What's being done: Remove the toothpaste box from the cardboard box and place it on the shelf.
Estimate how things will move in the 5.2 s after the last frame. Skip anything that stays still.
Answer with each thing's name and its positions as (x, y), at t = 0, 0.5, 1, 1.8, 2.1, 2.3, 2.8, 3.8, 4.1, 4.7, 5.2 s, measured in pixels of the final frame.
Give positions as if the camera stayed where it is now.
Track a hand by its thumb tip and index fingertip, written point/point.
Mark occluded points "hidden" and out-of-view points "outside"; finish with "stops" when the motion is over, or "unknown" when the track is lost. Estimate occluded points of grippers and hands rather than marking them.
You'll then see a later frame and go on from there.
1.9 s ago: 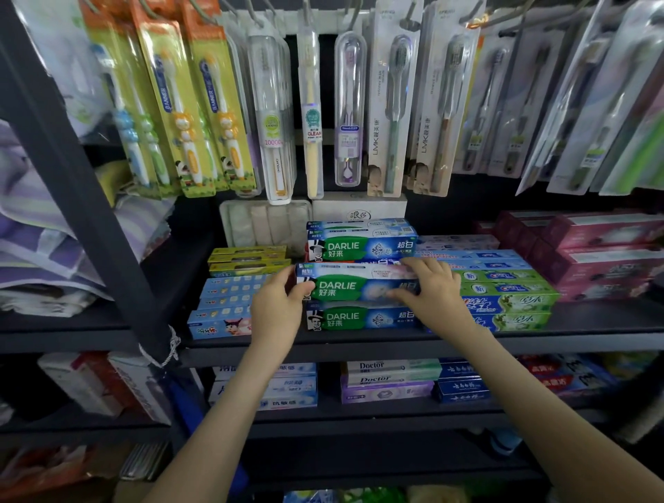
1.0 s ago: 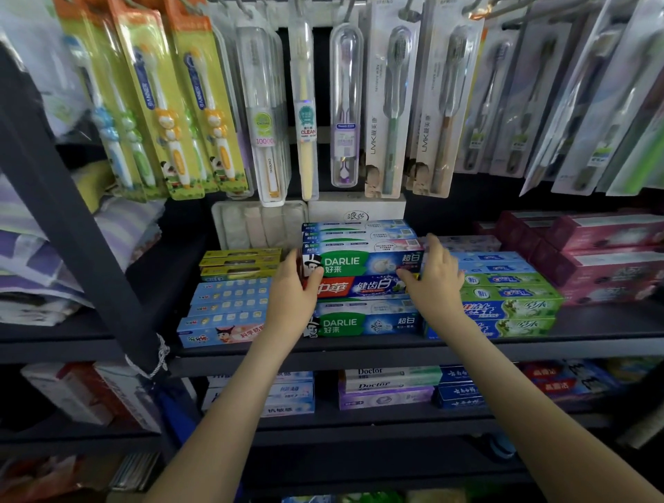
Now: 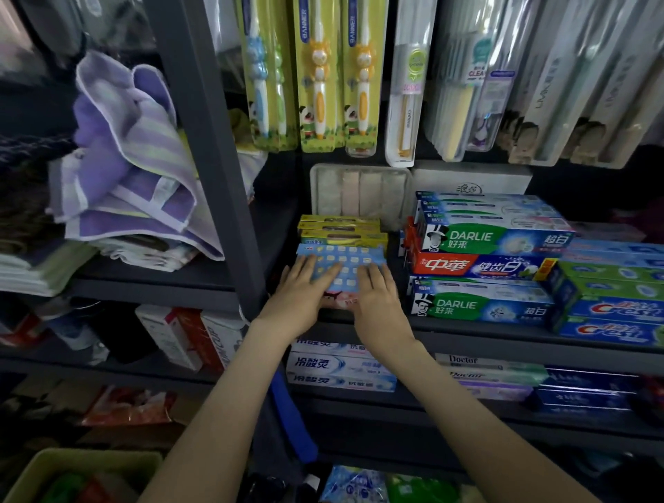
left hand: (324, 293)/(339, 256) (330, 285)/(338, 254) (342, 266)/(339, 244) (343, 257)/(340, 233) (342, 251)/(337, 228) (338, 249)/(334, 226) (337, 256)/(334, 232) (344, 266)/(342, 244) (341, 267)/(341, 244) (337, 268)/(339, 243) (340, 252)/(340, 226)
right hand: (358, 300)/(363, 258) (364, 300)/(383, 261) (350, 295)/(373, 253) (358, 271)/(372, 236) (349, 254)/(368, 229) (346, 253)/(362, 230) (354, 273)/(376, 240) (360, 269)/(363, 247) (359, 267)/(377, 248) (341, 281)/(354, 257) (346, 255)/(366, 232)

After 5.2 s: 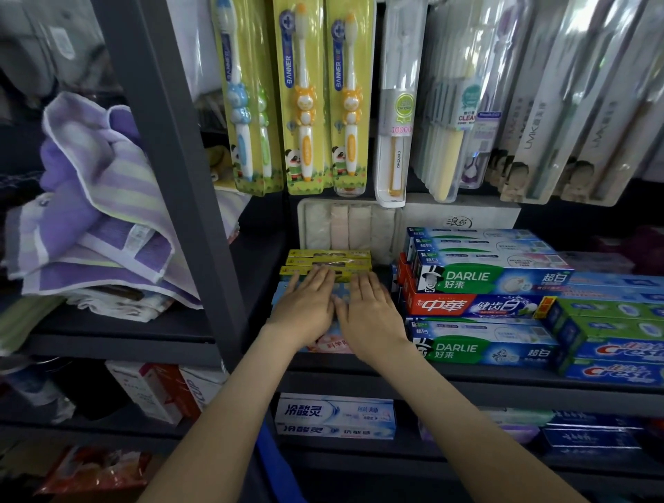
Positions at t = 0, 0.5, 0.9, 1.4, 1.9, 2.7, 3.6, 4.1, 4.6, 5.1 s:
green and blue Darlie toothpaste box: (494, 277) (494, 277) (494, 277) (494, 277) (494, 277) (494, 277) (494, 277) (473, 275) (485, 275) (488, 277)
red and blue Zhonghua toothpaste box: (480, 306) (480, 306) (480, 306) (480, 306) (480, 306) (480, 306) (460, 305) (464, 305) (475, 305) (481, 306)
left hand: (331, 292)/(330, 263) (337, 291)/(334, 263) (399, 318)/(390, 283) (437, 325)/(407, 308) (430, 322)/(404, 307) (430, 331)/(400, 294) (460, 346)/(460, 298) (421, 298)/(415, 275) (424, 307)/(428, 274) (420, 326)/(389, 278)
right hand: (337, 296)/(357, 269) (350, 317)/(359, 280) (464, 358)/(466, 324) (507, 355)/(524, 313) (492, 351)/(508, 312) (483, 346)/(538, 310) (477, 336)/(536, 301) (505, 303)/(526, 265) (523, 304)/(526, 269) (547, 319)/(569, 274)

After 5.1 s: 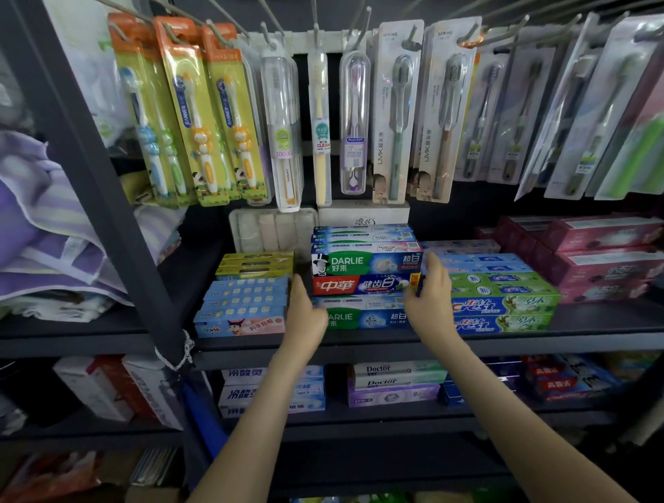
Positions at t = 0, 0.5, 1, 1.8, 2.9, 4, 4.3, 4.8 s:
left hand: (323, 305)/(299, 269) (321, 328)/(308, 297) (327, 327)/(328, 304) (326, 312)/(317, 287) (372, 259)/(361, 222) (372, 257)/(363, 227) (372, 259)/(363, 225) (375, 255)/(371, 226)
right hand: (412, 289)/(426, 255) (391, 330)/(383, 295) (394, 333)/(387, 298) (385, 297)/(409, 280) (388, 255)/(401, 236) (384, 267)/(386, 245) (385, 268)/(401, 232) (375, 260)/(380, 224)

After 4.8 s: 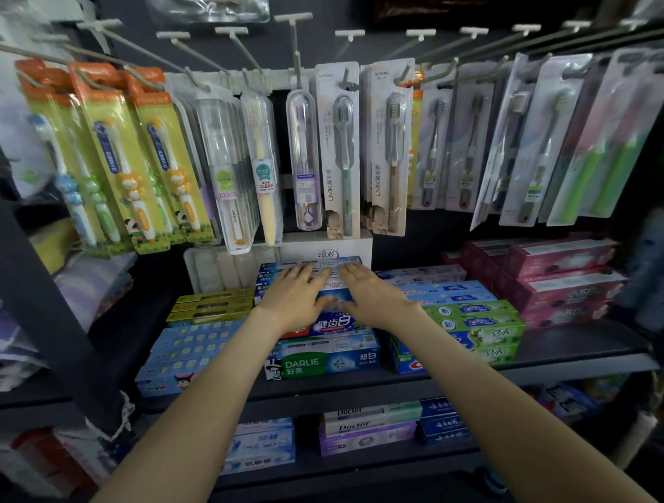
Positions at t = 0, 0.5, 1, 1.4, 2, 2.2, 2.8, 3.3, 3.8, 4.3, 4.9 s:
left hand: (334, 293)/(330, 262) (375, 306)/(360, 270) (418, 328)/(389, 313) (416, 322)/(397, 309) (440, 297)/(422, 272) (444, 304)/(424, 283) (444, 305)/(427, 284) (443, 306)/(427, 285) (470, 376)/(450, 316) (453, 375)/(445, 317) (471, 352)/(448, 308)
right hand: (335, 298)/(339, 259) (394, 312)/(399, 268) (481, 315)/(482, 297) (483, 315)/(476, 293) (472, 302)/(469, 277) (459, 304)/(455, 281) (482, 305)/(485, 293) (456, 305)/(453, 284) (487, 363)/(498, 310) (489, 351)/(491, 305) (536, 340)/(536, 297)

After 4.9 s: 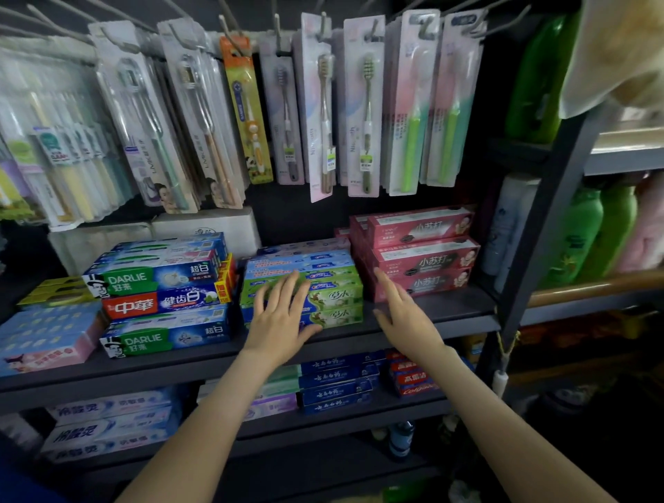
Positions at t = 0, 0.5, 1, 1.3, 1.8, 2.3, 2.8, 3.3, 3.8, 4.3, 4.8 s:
left hand: (320, 321)/(301, 280) (399, 274)/(368, 271) (386, 277)/(363, 283) (390, 264)/(368, 211) (389, 261)/(366, 241) (398, 301)/(383, 262) (300, 423)/(293, 383) (143, 497)/(139, 456) (145, 435)/(145, 410) (127, 423)/(115, 397) (113, 385)/(122, 372)
right hand: (377, 307)/(378, 265) (441, 267)/(482, 259) (444, 267)/(459, 263) (436, 258)/(482, 227) (430, 247)/(471, 221) (412, 299)/(428, 261) (307, 405)/(308, 370) (159, 462)/(172, 419) (156, 428)/(170, 395) (157, 424)/(173, 384) (122, 389)/(147, 363)

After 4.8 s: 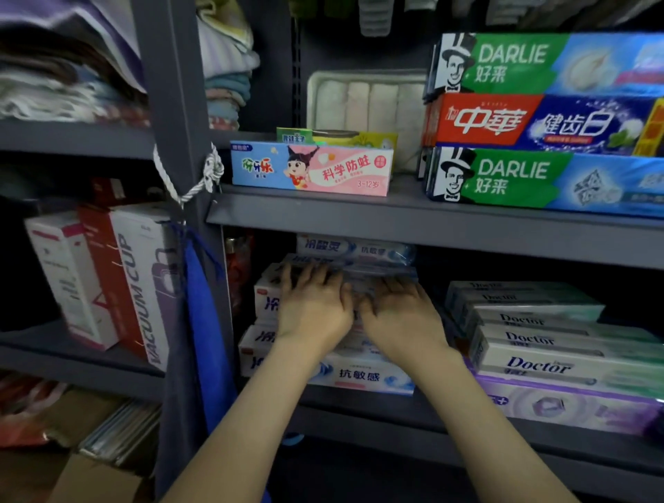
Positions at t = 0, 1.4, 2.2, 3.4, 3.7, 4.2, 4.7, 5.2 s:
left hand: (343, 286)/(336, 282) (356, 383)/(349, 351) (265, 323)/(252, 297) (306, 323)/(271, 282) (396, 368)/(371, 307) (541, 369)/(524, 333) (515, 355)/(522, 322) (505, 349)/(506, 319)
right hand: (365, 292)/(374, 279) (395, 412)/(392, 353) (349, 366)/(364, 308) (334, 353)/(368, 304) (431, 387)/(435, 321) (604, 390)/(607, 341) (601, 359)/(618, 308) (597, 358)/(620, 310)

